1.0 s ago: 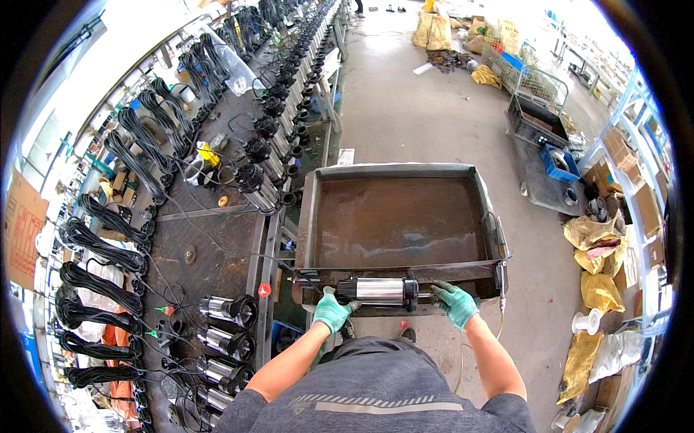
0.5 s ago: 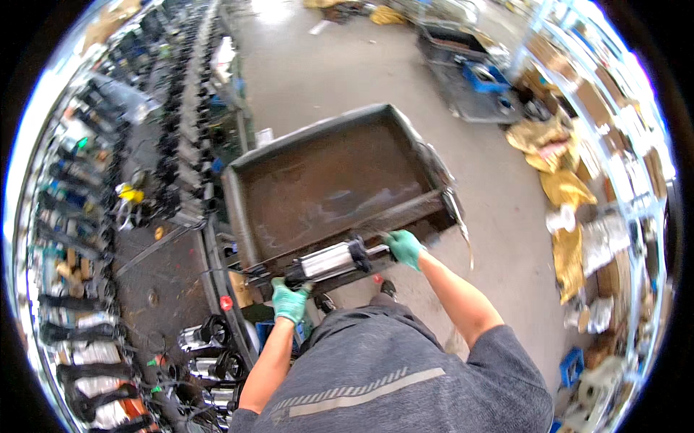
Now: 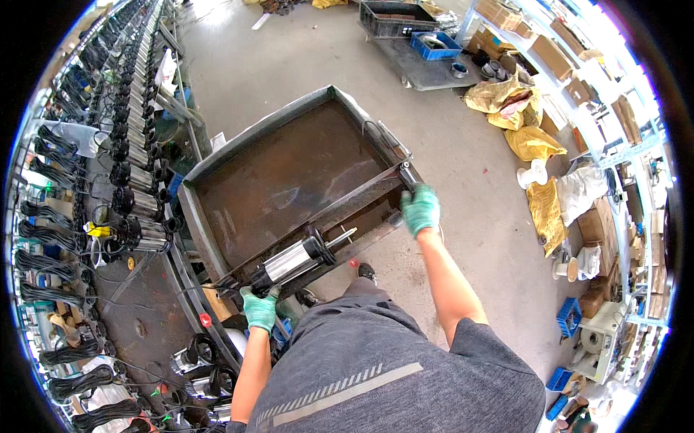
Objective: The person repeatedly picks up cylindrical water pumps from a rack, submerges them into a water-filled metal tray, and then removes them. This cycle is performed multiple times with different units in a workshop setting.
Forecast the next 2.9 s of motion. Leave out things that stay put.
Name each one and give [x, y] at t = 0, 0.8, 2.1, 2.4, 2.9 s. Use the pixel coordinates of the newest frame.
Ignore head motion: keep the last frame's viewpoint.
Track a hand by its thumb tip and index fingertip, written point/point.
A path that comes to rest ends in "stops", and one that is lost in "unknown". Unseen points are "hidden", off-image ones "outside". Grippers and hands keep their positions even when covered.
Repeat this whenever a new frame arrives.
metal air nozzle with hose: [411, 184] [390, 230] [411, 201] [420, 183] hidden
right hand: [403, 192]/[413, 186] [371, 211]/[370, 215] [401, 192]/[400, 186] [420, 174]/[420, 171] [372, 179]/[375, 172]

